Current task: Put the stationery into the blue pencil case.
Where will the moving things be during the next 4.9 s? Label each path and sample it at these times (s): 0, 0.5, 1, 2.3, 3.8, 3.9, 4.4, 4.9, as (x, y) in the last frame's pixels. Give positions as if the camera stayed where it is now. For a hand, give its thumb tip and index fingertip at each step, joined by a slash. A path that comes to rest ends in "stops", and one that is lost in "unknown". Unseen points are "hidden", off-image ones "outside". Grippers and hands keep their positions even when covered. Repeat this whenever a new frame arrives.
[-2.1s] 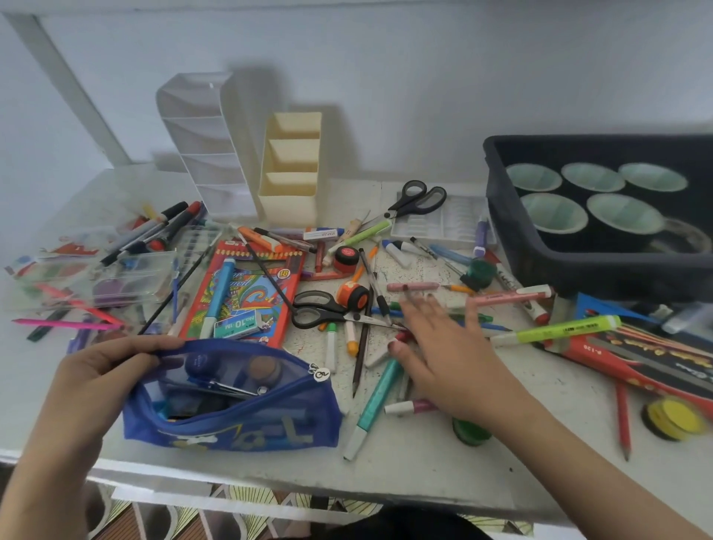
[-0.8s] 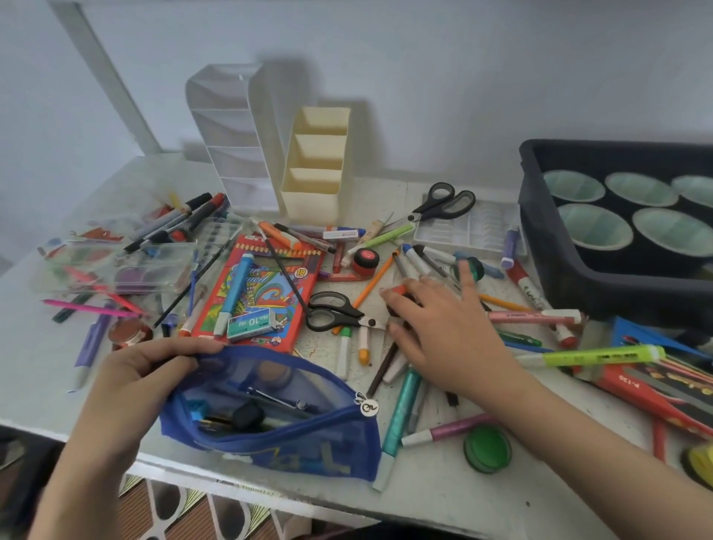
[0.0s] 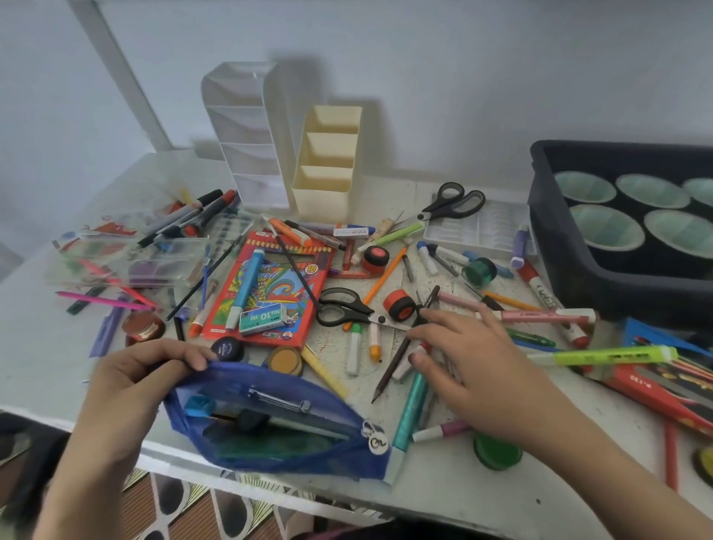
blue mesh pencil case: (278, 421) (270, 418) (262, 428) (146, 370) (176, 368) (181, 368) (175, 368) (172, 368)
purple and white pen: hidden hidden hidden hidden (210, 202) (210, 202) (210, 202) (273, 221)
orange marker with white cap: (287, 230) (287, 230) (287, 230) (287, 230) (287, 230) (294, 227) (280, 247) (272, 243)
left hand: (184, 368)/(204, 369) (179, 391)/(215, 354) (151, 396)/(183, 389) (90, 345)/(90, 332) (137, 333)/(132, 315) (139, 333)/(136, 316) stops
right hand: (408, 348)/(392, 327) (336, 445)/(302, 440) (334, 440)/(336, 427) (187, 343)/(232, 356) (271, 268)/(276, 233) (285, 246)/(296, 217) (299, 265)/(282, 257) (309, 219)/(313, 224)

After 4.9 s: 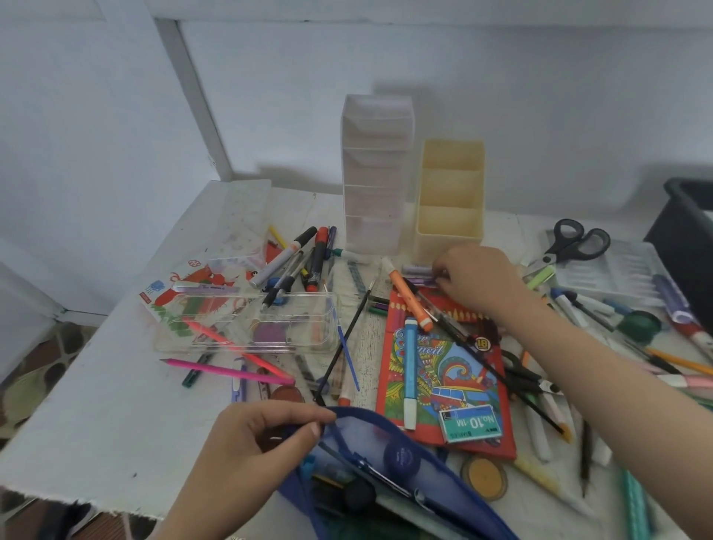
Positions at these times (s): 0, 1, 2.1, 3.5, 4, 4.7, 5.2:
blue mesh pencil case: (390, 481) (392, 492) (360, 494) (383, 522) (425, 524) (643, 410) (645, 416)
purple and white pen: (429, 279) (461, 237) (363, 493) stops
left hand: (319, 429)/(343, 418) (309, 413)/(335, 407) (285, 411)/(307, 415) (317, 433)/(353, 438) unknown
right hand: (436, 265)/(433, 269) (460, 244)/(460, 236) (401, 471)/(408, 452) (438, 539)/(434, 520) outside outside outside

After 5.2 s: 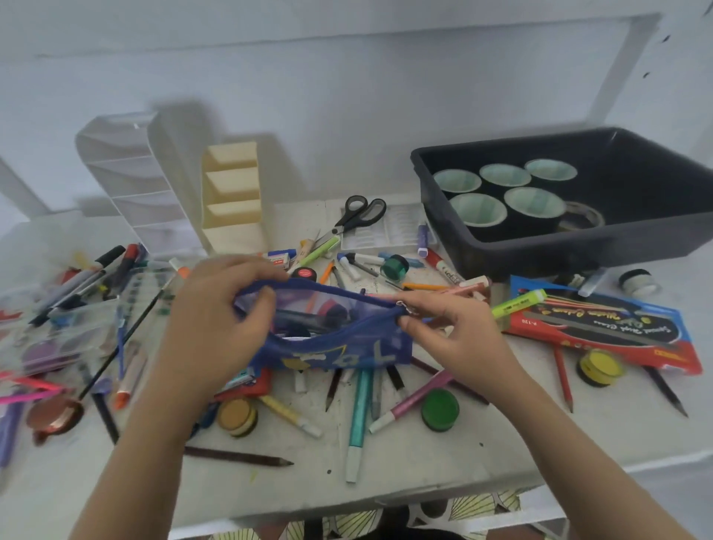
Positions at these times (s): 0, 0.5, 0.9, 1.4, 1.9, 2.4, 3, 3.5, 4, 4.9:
blue mesh pencil case: (325, 326) (294, 330) (293, 330) (298, 330) (326, 329) (318, 332) (306, 334) (333, 331) (289, 322) (370, 293)
green pen: (416, 313) (416, 313) (416, 313) (416, 313) (413, 280) (408, 241) (309, 351) (314, 345) hidden hidden
left hand: (266, 289)/(291, 278) (412, 353)/(408, 347) (390, 338)/(402, 335) (388, 352)/(397, 346) (312, 334)/(318, 338) (258, 341)/(277, 307) (220, 320)/(250, 298) (304, 287)/(304, 277) (387, 339)/(388, 337) (235, 243)/(246, 229)
right hand: (402, 319)/(386, 292) (405, 352)/(386, 326) (406, 350)/(390, 326) (426, 318)/(407, 307) (396, 311)/(390, 304) (402, 230)/(386, 213) (312, 330)/(298, 306) (394, 336)/(386, 321) (394, 350)/(379, 335) (473, 286)/(465, 270)

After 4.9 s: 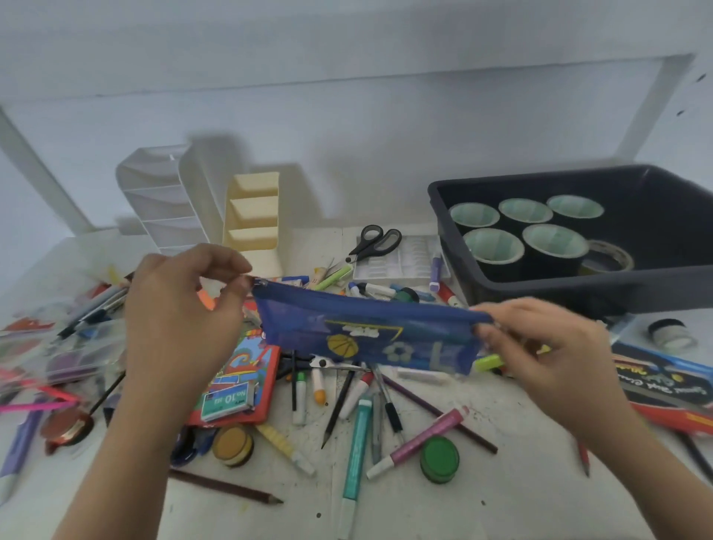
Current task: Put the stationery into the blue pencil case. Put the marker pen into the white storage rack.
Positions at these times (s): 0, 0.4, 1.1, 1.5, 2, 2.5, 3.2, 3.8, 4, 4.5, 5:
blue mesh pencil case: (370, 332) (531, 209) (578, 257) (569, 267) (548, 274) stops
neon yellow highlighter: (490, 362) (490, 362) (490, 362) (490, 362) (490, 362) (509, 360) (288, 275) (100, 146) (110, 138) (168, 181) (172, 181)
coral pink marker: (457, 330) (457, 330) (457, 330) (457, 330) (457, 330) (469, 321) (192, 267) (67, 249) (73, 241) (73, 212) (85, 142)
left hand: (241, 275)/(251, 263) (404, 169)/(427, 159) (487, 236)/(503, 244) (483, 247)/(497, 255) (440, 253)/(445, 251) (459, 328)/(463, 321) (189, 256)/(184, 219) (64, 213)/(78, 218) (56, 207)/(68, 180) (46, 164)/(54, 148) (63, 126)/(63, 106)
right hand: (478, 330)/(469, 313) (657, 161)/(640, 151) (664, 222)/(652, 213) (646, 249)/(636, 252) (572, 264)/(576, 269) (517, 354)/(513, 350) (275, 260)/(283, 266) (92, 128)/(116, 118) (104, 132)/(125, 125) (167, 185)/(174, 173) (172, 181)/(171, 170)

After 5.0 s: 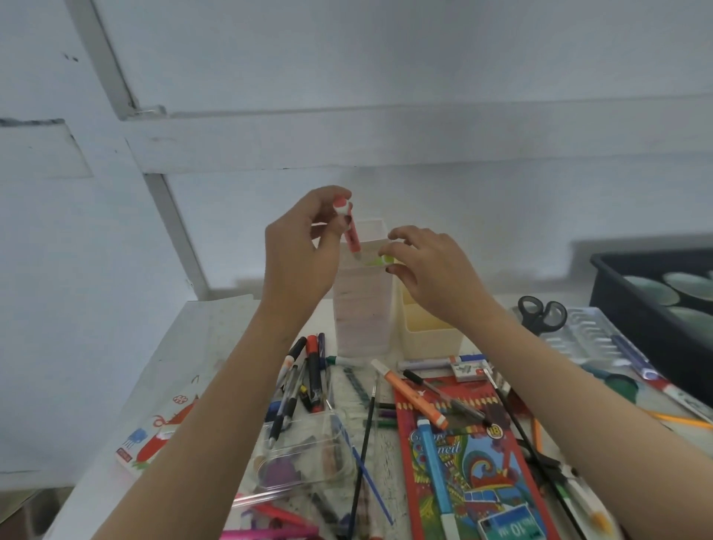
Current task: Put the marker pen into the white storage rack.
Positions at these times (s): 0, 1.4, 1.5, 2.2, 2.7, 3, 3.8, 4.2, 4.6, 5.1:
coral pink marker: (349, 228) (374, 261) stops
light green marker: (513, 365) (513, 365) (513, 365) (513, 365) (513, 371) (526, 363) (533, 305) (433, 244) (366, 247) (362, 258)
pale peach marker: (500, 361) (500, 361) (500, 361) (500, 361) (500, 361) (512, 350) (488, 335) (384, 332) (321, 352) (305, 356)
left hand: (337, 214)/(346, 194) (368, 254)/(368, 256) (369, 253)/(366, 254) (404, 278)/(411, 247) (490, 351)/(496, 342) (506, 350)/(503, 346) (485, 325)/(502, 330) (372, 335)/(391, 327) (312, 376)/(333, 353) (296, 384)/(311, 352)
right hand: (391, 261)/(383, 249) (388, 265)/(388, 256) (387, 264)/(386, 255) (510, 280)/(494, 272) (530, 364)/(516, 354) (529, 369)/(520, 360) (571, 304)/(564, 306) (456, 231)/(465, 211) (371, 234)/(358, 214) (365, 265)/(362, 255)

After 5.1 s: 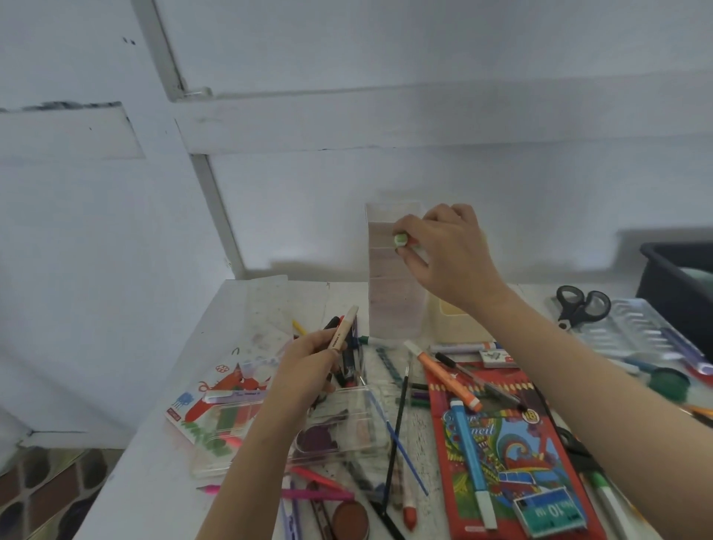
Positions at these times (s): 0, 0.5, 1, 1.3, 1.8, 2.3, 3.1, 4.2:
pale peach marker: (342, 333) (349, 332) (345, 305) (367, 294) (392, 233) (389, 244) stops
left hand: (333, 359)/(348, 329) (341, 349)/(357, 331) (330, 291)/(349, 287) (353, 280)/(379, 283) (309, 303)/(335, 300) (276, 316)/(298, 311) (278, 353)/(283, 343) (239, 382)/(253, 371)
right hand: (405, 245)/(402, 235) (406, 249)/(405, 238) (351, 349)/(356, 308) (372, 295)/(364, 280) (403, 235)/(393, 219) (394, 246)/(390, 242) (399, 324)/(382, 304) (261, 507)/(305, 500)

